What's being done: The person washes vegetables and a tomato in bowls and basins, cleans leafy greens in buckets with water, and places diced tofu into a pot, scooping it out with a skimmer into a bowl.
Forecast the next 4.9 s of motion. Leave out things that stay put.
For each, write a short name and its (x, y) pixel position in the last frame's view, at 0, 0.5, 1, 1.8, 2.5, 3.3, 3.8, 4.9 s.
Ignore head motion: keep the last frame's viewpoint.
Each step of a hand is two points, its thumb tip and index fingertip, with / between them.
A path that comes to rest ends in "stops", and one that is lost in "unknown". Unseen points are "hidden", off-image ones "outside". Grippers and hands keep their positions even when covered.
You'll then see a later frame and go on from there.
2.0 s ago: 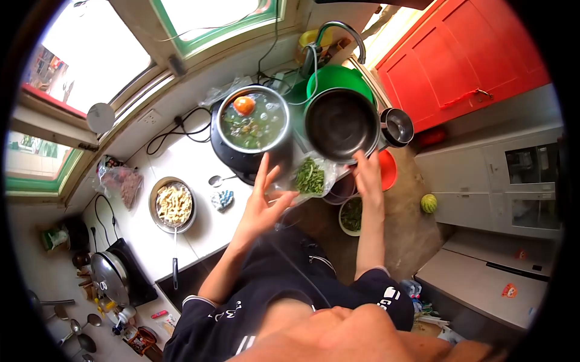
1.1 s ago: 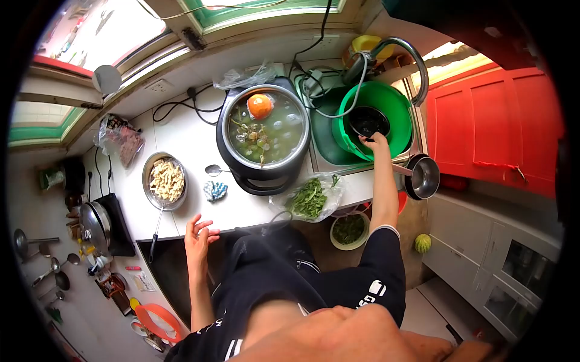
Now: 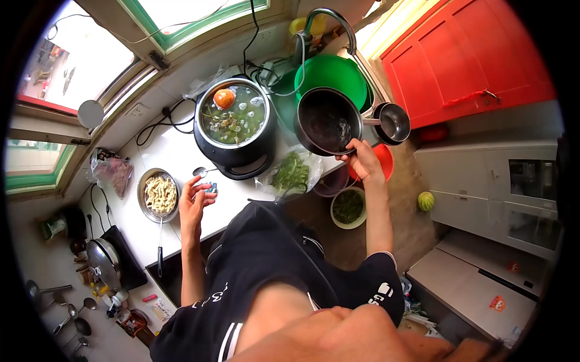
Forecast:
dark metal bowl: (328, 121) (292, 136) (250, 156) (295, 193) (376, 252) (401, 262) (405, 262) (403, 266)
left hand: (202, 190)/(200, 177) (187, 202)/(187, 190) (175, 211)/(176, 202) (286, 181)/(295, 175) (365, 245)/(373, 239) (406, 253)/(409, 251) (413, 246)/(418, 248) (415, 256)/(419, 256)
right hand: (348, 144)/(343, 142) (319, 156)/(318, 147) (277, 175)/(282, 155) (309, 221)/(318, 204) (379, 274)/(385, 265) (402, 281)/(408, 272) (405, 280)/(413, 271) (403, 285)/(408, 275)

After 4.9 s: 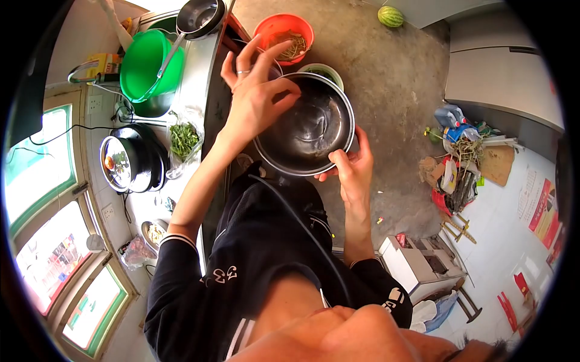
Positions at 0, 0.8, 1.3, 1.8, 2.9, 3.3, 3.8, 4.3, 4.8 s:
dark metal bowl: (304, 124) (281, 125) (279, 117) (295, 115) (298, 79) (316, 88) (317, 91) (319, 94) (311, 97)
left hand: (292, 97)/(293, 92) (176, 159)/(171, 150) (166, 158)/(157, 149) (138, 167)/(138, 159) (188, 200)/(176, 188) (191, 196)/(180, 182) (195, 192)/(186, 177) (196, 196)/(187, 182) (200, 198)/(198, 187)
right hand: (335, 151)/(345, 124) (311, 147)/(316, 126) (301, 148)/(308, 130) (312, 146)/(314, 143) (319, 106)/(318, 103) (336, 115)/(342, 104) (334, 120)/(342, 103) (337, 121)/(341, 114) (330, 124)/(333, 121)

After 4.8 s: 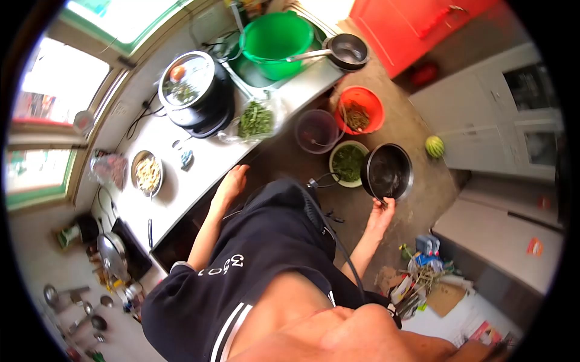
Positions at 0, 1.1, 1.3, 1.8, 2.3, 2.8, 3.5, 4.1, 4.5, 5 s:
dark metal bowl: (387, 172) (397, 175) (401, 175) (379, 207) (263, 187) (156, 161) (144, 152) (119, 182) (115, 207) (121, 221)
wire skimmer with black handle: (148, 176) (148, 176) (148, 176) (148, 176) (147, 176) (137, 177) (117, 178) (112, 191) (118, 210) (131, 214)
pile of diced tofu: (148, 174) (148, 174) (148, 174) (148, 174) (146, 175) (133, 177) (112, 178) (104, 193) (112, 213) (129, 217)
left hand: (243, 177)/(248, 167) (241, 255)/(241, 252) (247, 261)/(245, 260) (223, 270)/(224, 267) (140, 224)/(149, 222) (137, 225)/(142, 225) (119, 229)/(124, 226) (123, 243)/(127, 241) (129, 255)/(127, 254) (153, 257)/(143, 256)
right hand: (387, 197)/(388, 195) (392, 171)/(404, 163) (392, 170)/(404, 174) (396, 207)/(391, 209) (292, 196)/(294, 181) (184, 153)/(186, 139) (165, 148)/(173, 131) (130, 180)/(136, 168) (124, 201)/(127, 191) (128, 217)/(129, 211)

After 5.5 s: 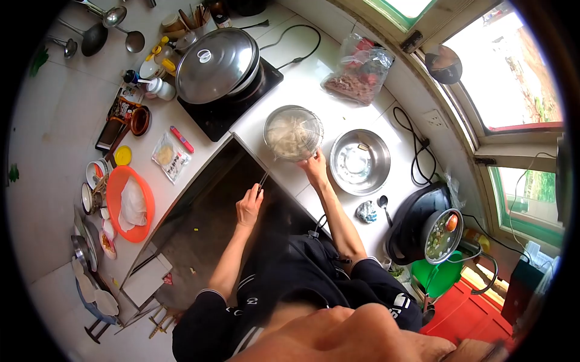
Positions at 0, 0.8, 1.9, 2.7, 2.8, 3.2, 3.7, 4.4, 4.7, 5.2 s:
dark metal bowl: (294, 133) (289, 130) (289, 130) (289, 130) (289, 130) (289, 130) (289, 130) (297, 131) (307, 141) (320, 159)
wire skimmer with black handle: (294, 134) (272, 113) (235, 94) (240, 92) (244, 93) (246, 93) (251, 100) (254, 116) (272, 146) (256, 167)
pile of diced tofu: (292, 136) (285, 129) (285, 129) (285, 129) (285, 129) (285, 129) (285, 129) (290, 130) (298, 139) (313, 160)
left hand: (261, 192)/(257, 184) (251, 184)/(252, 178) (227, 175)/(230, 169) (234, 174)/(237, 168) (235, 176)/(237, 170) (236, 177)/(239, 170) (233, 188)/(235, 181) (225, 203)/(235, 203) (238, 214)/(250, 220) (235, 250)/(247, 252)
right hand: (302, 150)/(305, 142) (340, 122)/(347, 115) (331, 116)/(335, 110) (362, 149)/(365, 144) (362, 151)/(365, 147) (359, 159)/(364, 159) (313, 138)/(318, 128) (314, 154)/(314, 143) (328, 166)/(329, 150) (332, 183)/(333, 174)

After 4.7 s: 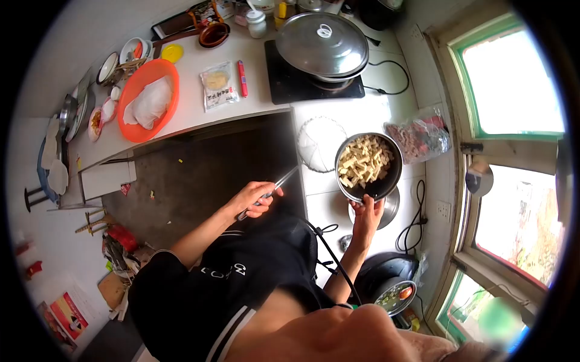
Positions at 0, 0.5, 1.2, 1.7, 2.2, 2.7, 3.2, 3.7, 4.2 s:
dark metal bowl: (368, 167) (363, 185) (286, 168) (107, 72) (93, 63) (82, 65) (165, 99) (384, 260) (371, 271)
wire skimmer with black handle: (322, 144) (276, 169) (135, 157) (73, 184) (64, 193) (68, 167) (93, 115) (248, 141) (384, 147)
pile of diced tofu: (364, 161) (359, 183) (277, 166) (105, 73) (93, 64) (81, 67) (158, 99) (382, 259) (373, 269)
left hand: (273, 184)/(279, 196) (248, 214)/(256, 221) (147, 213)/(157, 217) (104, 228)/(111, 221) (92, 225)/(96, 216) (94, 211)/(99, 204) (94, 179)/(102, 176) (173, 186)/(185, 194) (325, 159)/(323, 160)
right hand: (367, 195)/(374, 183) (356, 208)/(360, 201) (285, 198)/(296, 185) (110, 87)/(111, 79) (96, 67)/(95, 65) (86, 68)/(90, 60) (168, 140)/(188, 114) (361, 264)/(370, 264) (347, 279)/(353, 276)

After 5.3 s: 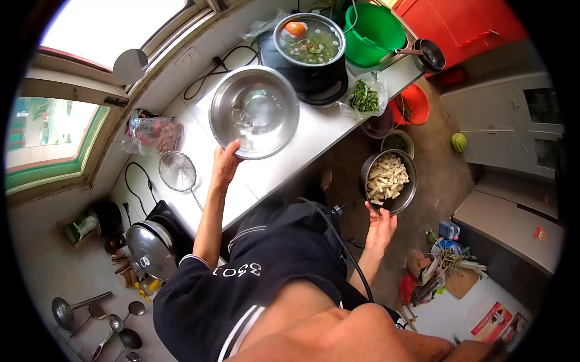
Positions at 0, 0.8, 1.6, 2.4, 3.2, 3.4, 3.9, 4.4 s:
dark metal bowl: (389, 181) (449, 179) (447, 148) (286, 104) (212, 93) (213, 87) (249, 89) hidden
shiny steel basin: (254, 112) (334, 26) (339, 11) (282, 114) (214, 96) (214, 89) (250, 90) hidden
pile of diced tofu: (387, 177) (448, 177) (445, 145) (285, 105) (212, 94) (213, 88) (249, 90) hidden
left hand: (237, 141)/(242, 136) (314, 36)/(310, 25) (307, 27)/(323, 5) (273, 145)/(272, 139) (221, 123)/(218, 121) (219, 121)/(214, 119) (306, 156)/(306, 152) (368, 194)/(369, 187)
right hand: (381, 207)/(387, 197) (431, 198)/(435, 189) (432, 171)/(437, 162) (302, 119)/(300, 100) (308, 99)/(307, 108) (323, 103)/(325, 111) (409, 171)/(410, 167) (416, 277)/(424, 280)

